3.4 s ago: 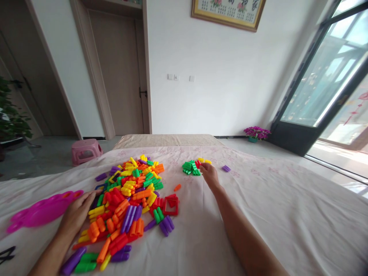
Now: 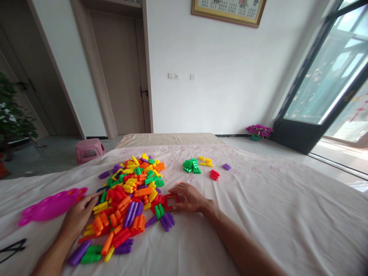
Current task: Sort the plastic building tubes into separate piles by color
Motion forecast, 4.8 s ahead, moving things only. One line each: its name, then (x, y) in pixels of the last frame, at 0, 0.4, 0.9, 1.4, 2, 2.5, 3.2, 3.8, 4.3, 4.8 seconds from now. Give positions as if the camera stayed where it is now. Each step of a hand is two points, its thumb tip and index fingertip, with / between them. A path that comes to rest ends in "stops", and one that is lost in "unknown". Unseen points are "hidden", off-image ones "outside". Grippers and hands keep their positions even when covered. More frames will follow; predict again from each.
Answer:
red square frame stack: (171, 202) (175, 201) (177, 193) stops
purple triple tube block: (167, 222) (167, 222) (167, 222) (166, 221) (216, 165) (228, 167) stops
single orange tube: (179, 184) (179, 184) (179, 184) (179, 184) (179, 184) (179, 184) (197, 177) (211, 171) (208, 176) (192, 185)
right hand: (172, 210)/(169, 194) (174, 214)/(170, 198) (171, 203)/(170, 190) (165, 230)/(166, 217) (213, 164)/(215, 162) (231, 171)/(232, 166) (182, 184)/(176, 184) (209, 171)/(207, 169) (209, 176)/(209, 173) (194, 182)/(193, 179)

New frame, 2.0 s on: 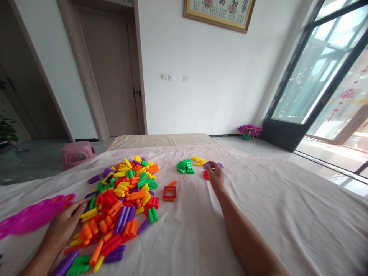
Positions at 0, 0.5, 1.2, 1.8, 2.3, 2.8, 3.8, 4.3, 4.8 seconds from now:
purple triple tube block: (209, 165) (220, 166) stops
single orange tube: (173, 183) (173, 183) (191, 176) (204, 171) (202, 176) (185, 185) stops
red tube block: (154, 202) (154, 202) (154, 202) (154, 202) (154, 202) (154, 202) (154, 202) (153, 203) (182, 173)
right hand: (206, 164)/(208, 162) (223, 170)/(224, 165) (175, 185)/(170, 185) (202, 171)/(200, 169) (203, 176)/(203, 173) (188, 182)/(187, 179) (182, 181)/(179, 178) (155, 212)/(151, 200) (185, 179)/(183, 170)

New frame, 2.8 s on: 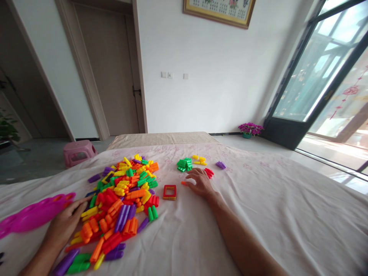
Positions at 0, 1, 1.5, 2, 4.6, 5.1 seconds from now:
red tube block: (154, 201) (154, 201) (153, 202) (183, 172) (216, 174) (216, 174)
yellow tube block: (146, 197) (146, 197) (146, 197) (146, 197) (151, 197) (197, 161)
right hand: (188, 181)/(187, 178) (182, 179)/(179, 177) (155, 210)/(151, 199) (185, 178)/(183, 169) (154, 202)/(152, 193) (197, 163)/(199, 161)

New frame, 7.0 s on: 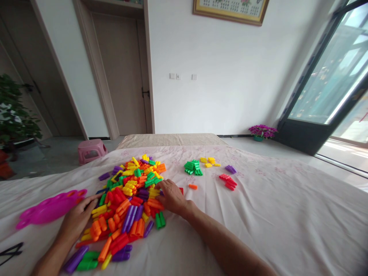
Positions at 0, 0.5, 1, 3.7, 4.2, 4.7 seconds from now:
yellow tube block: (155, 192) (203, 166) (208, 165) (213, 171) stops
orange tube block: (155, 204) (155, 204) (155, 204) (156, 200) (180, 173) (185, 172)
right hand: (157, 197)/(155, 191) (203, 168)/(203, 163) (210, 169)/(210, 161) (161, 204)/(159, 196) (181, 176)/(181, 179) (187, 174)/(188, 179)

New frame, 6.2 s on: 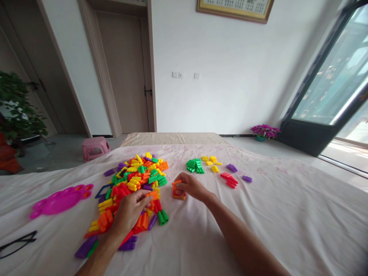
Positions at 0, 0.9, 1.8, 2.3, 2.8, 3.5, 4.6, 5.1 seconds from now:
orange tube block: (153, 195) (172, 190) (187, 188) (195, 186) stops
red tube block: (158, 206) (158, 206) (158, 206) (158, 206) (158, 207) (205, 171) (220, 179) (220, 179)
small orange tube block: hidden hidden hidden hidden hidden (152, 205) (152, 205) (177, 177)
left hand: (153, 195)/(154, 194) (149, 189)/(150, 190) (93, 193)/(97, 192) stops
right hand: (175, 187)/(176, 186) (171, 194)/(171, 193) (189, 188)/(183, 184) (161, 210)/(160, 201) (158, 217)/(159, 204) (203, 175)/(203, 173) (154, 210)/(153, 203) (180, 178)/(179, 176)

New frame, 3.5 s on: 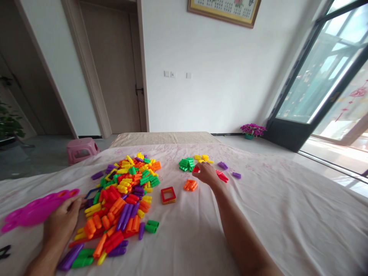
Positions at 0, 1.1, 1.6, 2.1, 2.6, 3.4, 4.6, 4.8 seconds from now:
red tube block: (197, 169) (211, 176) stops
small orange tube block: (144, 206) (144, 206) (170, 177) (200, 172) (197, 175) (191, 179) stops
yellow double tube block: (147, 199) (147, 199) (147, 199) (147, 199) (147, 199) (150, 195) (194, 168) (200, 165)
right hand: (195, 173)/(196, 171) (146, 211)/(144, 204) (172, 177)/(172, 176) (204, 171)/(201, 171) (189, 172)/(186, 173) (153, 200)/(153, 192) (188, 168)/(185, 165) (167, 183)/(162, 180)

